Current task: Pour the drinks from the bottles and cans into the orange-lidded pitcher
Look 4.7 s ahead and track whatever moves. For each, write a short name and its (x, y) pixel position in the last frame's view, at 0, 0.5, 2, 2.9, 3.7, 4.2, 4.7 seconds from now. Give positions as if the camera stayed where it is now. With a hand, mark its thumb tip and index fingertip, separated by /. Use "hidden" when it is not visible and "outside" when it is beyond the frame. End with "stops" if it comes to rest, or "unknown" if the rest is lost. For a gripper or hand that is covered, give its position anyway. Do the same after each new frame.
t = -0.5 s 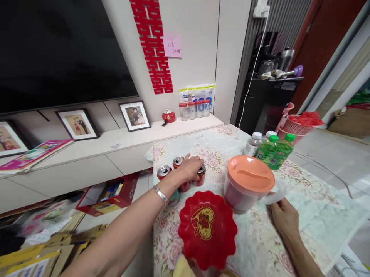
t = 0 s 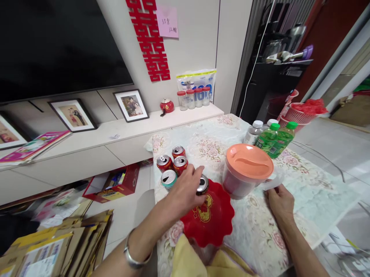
dark red drink can: (201, 189) (202, 197) (207, 195) stops
clear pitcher with orange lid: (246, 172) (246, 172) (252, 194) (243, 192) (241, 190) (240, 190) hidden
left hand: (201, 196)/(204, 172) (207, 202)/(201, 186) (212, 203)/(201, 183) stops

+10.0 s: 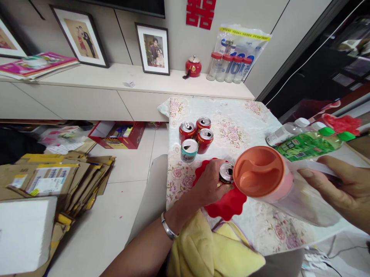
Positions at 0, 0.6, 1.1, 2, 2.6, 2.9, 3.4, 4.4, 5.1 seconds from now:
right hand: (305, 175)/(312, 177) (305, 172)/(310, 175) (307, 174)/(311, 173) (307, 174)/(313, 179) (307, 175)/(305, 171) (307, 174)/(307, 173) (306, 175)/(305, 172) (306, 175)/(309, 176) (307, 176)/(310, 176)

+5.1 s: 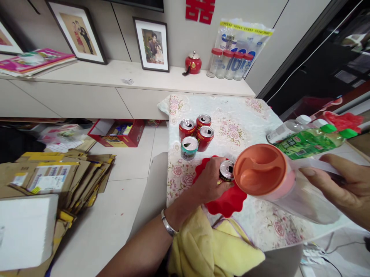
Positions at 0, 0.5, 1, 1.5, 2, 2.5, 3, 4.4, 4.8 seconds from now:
right hand: (308, 174)/(312, 174) (306, 172)/(310, 171) (303, 175)/(302, 167) (306, 177)/(309, 173) (305, 175)/(313, 175) (305, 176)/(312, 173) stops

